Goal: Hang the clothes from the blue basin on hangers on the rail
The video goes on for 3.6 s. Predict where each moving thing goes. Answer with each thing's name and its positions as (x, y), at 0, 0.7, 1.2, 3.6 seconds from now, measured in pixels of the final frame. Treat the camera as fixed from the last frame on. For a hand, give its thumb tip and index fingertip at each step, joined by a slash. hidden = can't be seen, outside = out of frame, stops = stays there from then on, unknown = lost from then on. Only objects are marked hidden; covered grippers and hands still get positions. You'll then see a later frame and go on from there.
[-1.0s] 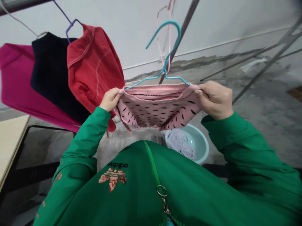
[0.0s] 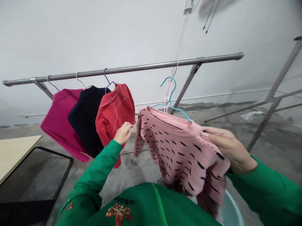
pink top with black dashes: (179, 151) (137, 117) (135, 120) (139, 111)
teal hanger: (169, 102) (133, 83) stops
light gray garment: (206, 200) (206, 200) (206, 200) (195, 155)
left hand: (133, 130)/(134, 128) (128, 150)/(130, 150) (137, 161)/(137, 162) (168, 135)/(171, 139)
right hand: (198, 135)/(194, 133) (140, 101)/(139, 105) (140, 132)/(141, 120) (234, 144)/(236, 146)

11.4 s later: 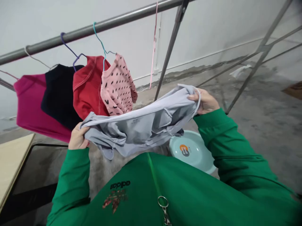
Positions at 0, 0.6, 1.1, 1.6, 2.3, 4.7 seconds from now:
light gray garment: (142, 126) (136, 138) (133, 140) (122, 133) (133, 118) (151, 117)
pink hanger: (154, 50) (154, 50) (159, 46) (166, 53) (144, 133) (163, 107)
left hand: (94, 126)/(90, 123) (94, 135)/(93, 134) (110, 124)/(111, 124) (109, 113)/(110, 109) (129, 95)/(130, 90) (141, 106)/(143, 101)
right hand: (186, 98)/(182, 92) (173, 106)/(170, 103) (144, 60)/(153, 51) (169, 59)/(166, 50) (151, 126)/(148, 128) (148, 99)/(151, 101)

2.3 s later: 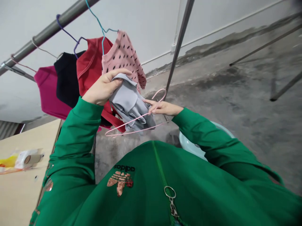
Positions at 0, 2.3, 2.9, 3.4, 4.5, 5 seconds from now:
light gray garment: (131, 105) (151, 104) (120, 101) (116, 110) (136, 106) (136, 107)
pink hanger: (139, 121) (153, 93) (151, 88) (128, 94) (124, 102) (124, 103)
left hand: (125, 80)/(127, 75) (139, 92)/(142, 86) (114, 78)/(115, 73) (89, 92)/(90, 89) (101, 106)/(107, 100) (107, 110)/(112, 101)
right hand: (152, 114)/(150, 116) (147, 84)/(151, 86) (151, 117)/(149, 116) unknown

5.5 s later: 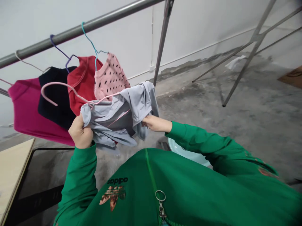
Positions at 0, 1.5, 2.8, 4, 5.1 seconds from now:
light gray garment: (120, 114) (125, 120) (145, 102) (138, 111) (133, 107)
pink hanger: (106, 108) (119, 106) (141, 80) (138, 89) (125, 90)
left hand: (87, 121)/(90, 112) (77, 113)/(80, 111) (112, 94)/(104, 92) (101, 106)/(102, 98) (96, 107)/(99, 105)
right hand: (147, 124)/(140, 126) (157, 94)/(159, 96) (177, 74)/(175, 76) (173, 75)/(172, 79) (169, 53)/(168, 60)

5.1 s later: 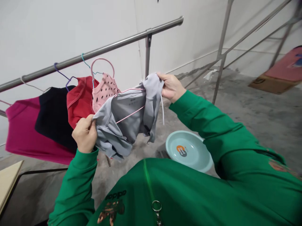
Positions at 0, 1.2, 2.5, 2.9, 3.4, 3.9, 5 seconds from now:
light gray garment: (128, 118) (129, 122) (151, 139) (145, 136) (148, 126) (162, 125) (158, 125)
pink hanger: (120, 104) (124, 108) (152, 131) (145, 123) (151, 112) (155, 105) (150, 101)
left hand: (95, 120)/(98, 118) (95, 124)/(98, 120) (111, 137)/(115, 132) (113, 125)/(116, 122) (109, 114)/(107, 113) (140, 106)/(136, 106) (173, 116)/(169, 119)
right hand: (153, 74)/(153, 78) (152, 95)/(154, 99) (138, 124)/(137, 125) (140, 120)/(145, 121) (144, 104)/(151, 108) (149, 95)/(154, 100) (148, 94)/(149, 97)

